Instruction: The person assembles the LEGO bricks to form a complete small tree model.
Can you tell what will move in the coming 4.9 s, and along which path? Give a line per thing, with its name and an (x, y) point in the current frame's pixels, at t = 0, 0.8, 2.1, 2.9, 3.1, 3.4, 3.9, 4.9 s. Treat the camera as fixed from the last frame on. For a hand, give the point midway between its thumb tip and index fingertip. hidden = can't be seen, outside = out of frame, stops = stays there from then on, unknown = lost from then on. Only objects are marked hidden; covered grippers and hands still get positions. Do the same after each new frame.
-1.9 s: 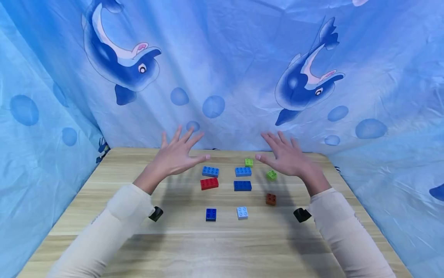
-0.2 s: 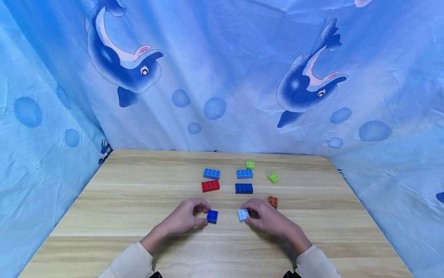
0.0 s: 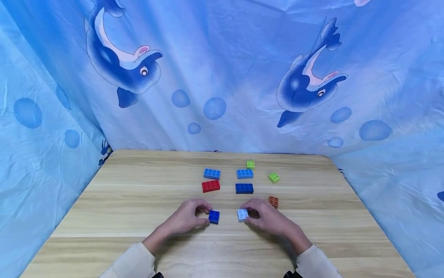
dark blue square brick: (214, 217) (223, 216) stops
pale blue square brick: (243, 215) (228, 210) stops
left hand: (206, 219) (216, 218) (218, 212) stops
right hand: (239, 217) (224, 213) (219, 213) (221, 213) (221, 213) (222, 213) (251, 197) (271, 202)

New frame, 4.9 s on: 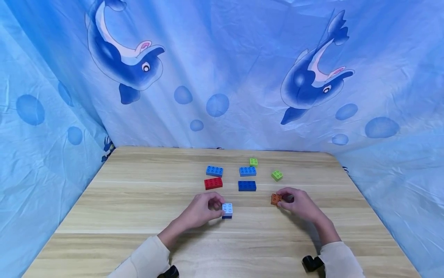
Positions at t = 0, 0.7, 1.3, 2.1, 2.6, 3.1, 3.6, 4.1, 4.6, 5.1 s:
orange square brick: (276, 199) (260, 196) (238, 202) (228, 205) stops
left hand: (221, 211) (221, 211) (221, 211) (220, 212) (223, 210) (222, 209) (221, 209) (222, 209) (222, 210) (212, 180)
right hand: (274, 201) (259, 198) (234, 204) (224, 209) stops

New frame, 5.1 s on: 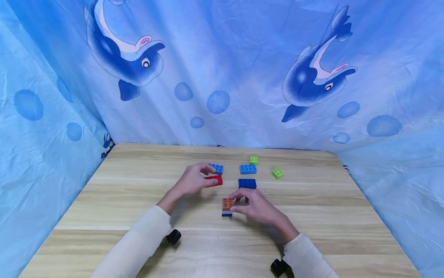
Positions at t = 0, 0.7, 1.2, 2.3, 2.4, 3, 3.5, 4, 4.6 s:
red rectangular brick: (214, 181) (214, 180) (210, 179) (216, 192) stops
left hand: (212, 178) (212, 182) (208, 181) (215, 194) stops
right hand: (225, 206) (225, 205) (225, 206) (225, 198) (225, 198) (225, 198) (225, 198) (225, 197) (236, 188)

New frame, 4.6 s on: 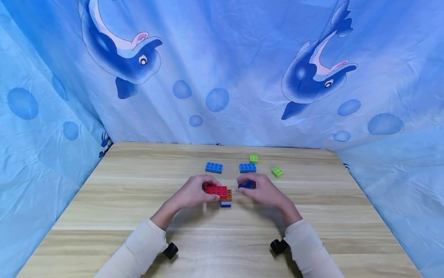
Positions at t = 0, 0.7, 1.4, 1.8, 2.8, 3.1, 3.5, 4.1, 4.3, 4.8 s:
dark blue rectangular brick: (246, 184) (247, 182) (244, 182) (242, 185) (237, 191) stops
right hand: (235, 187) (242, 182) (239, 183) (237, 186) (229, 191) stops

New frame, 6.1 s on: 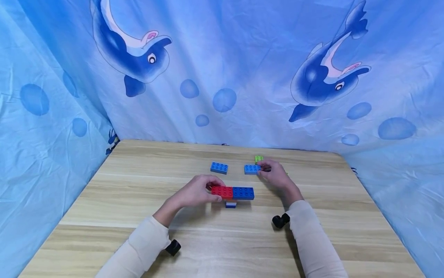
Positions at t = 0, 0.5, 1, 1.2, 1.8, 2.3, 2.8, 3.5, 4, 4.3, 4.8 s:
sky blue rectangular brick: (253, 169) (252, 173) (246, 175) (243, 175) (232, 186) (228, 188) stops
right hand: (254, 169) (255, 175) (249, 176) (245, 177) (234, 187) (230, 190) (229, 191) (229, 190) (230, 190) (229, 190) (261, 168)

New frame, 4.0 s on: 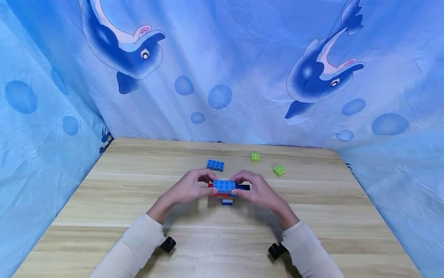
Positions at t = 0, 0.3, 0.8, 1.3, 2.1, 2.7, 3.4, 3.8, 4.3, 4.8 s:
lime green square brick: (279, 171) (279, 171) (279, 171) (279, 171) (277, 172) (253, 174) (241, 186) stops
right hand: (226, 188) (225, 188) (258, 165) (280, 168) (276, 172) (251, 176) (238, 188) stops

